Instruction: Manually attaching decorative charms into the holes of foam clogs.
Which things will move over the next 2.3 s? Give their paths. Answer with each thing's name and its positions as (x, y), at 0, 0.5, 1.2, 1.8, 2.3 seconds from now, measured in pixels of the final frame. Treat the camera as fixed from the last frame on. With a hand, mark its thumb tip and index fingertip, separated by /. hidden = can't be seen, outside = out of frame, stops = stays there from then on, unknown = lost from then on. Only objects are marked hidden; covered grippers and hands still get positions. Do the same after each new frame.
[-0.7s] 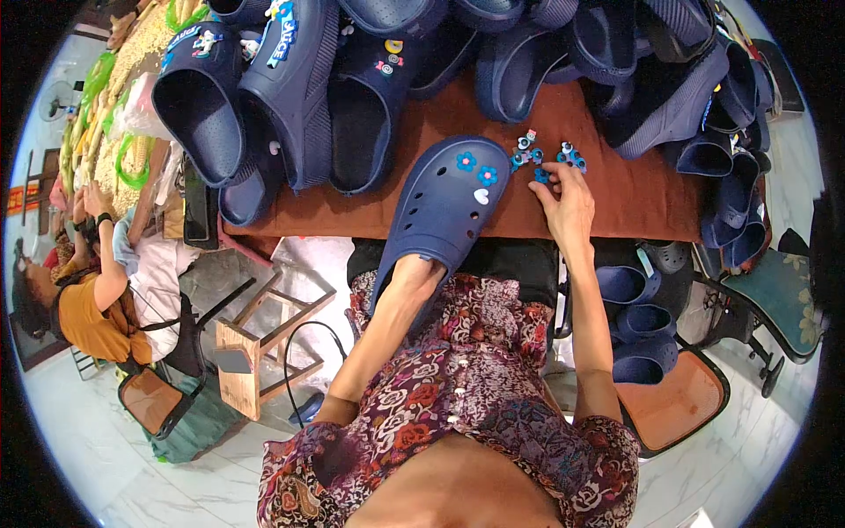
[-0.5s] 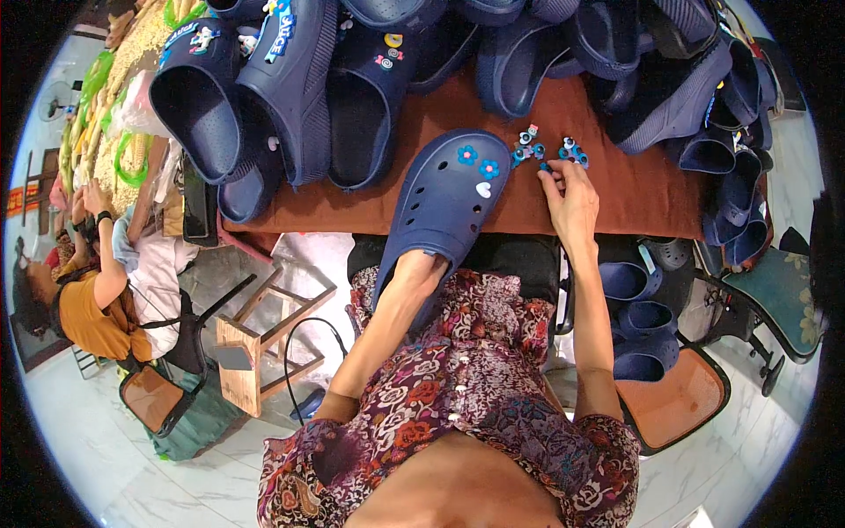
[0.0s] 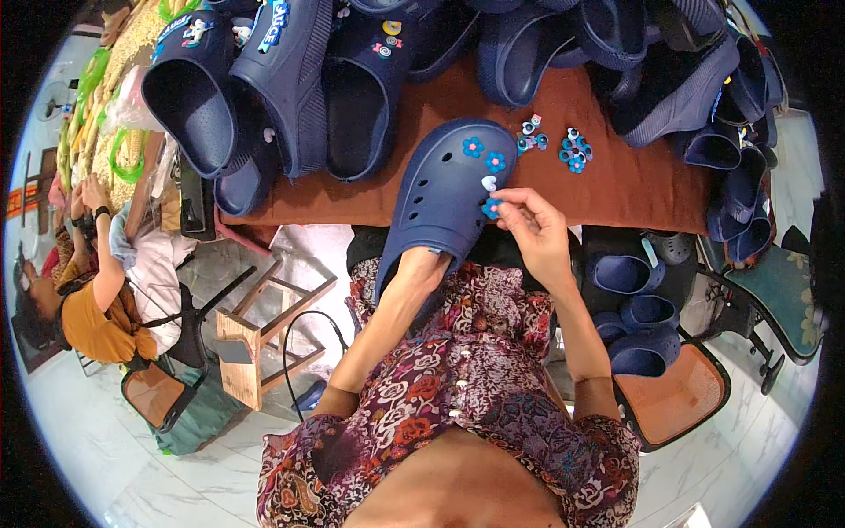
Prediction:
blue flower charm: (491, 209) (489, 206) (487, 207) (476, 200) (480, 201)
left hand: (437, 206)/(447, 195) (445, 209)/(453, 196) (447, 218)/(449, 200) (442, 235)/(443, 217) (436, 252)/(449, 226)
right hand: (502, 208)/(494, 197) (490, 211)/(495, 197) (491, 204)/(501, 199) (540, 183)/(543, 170) (568, 157)/(569, 138)

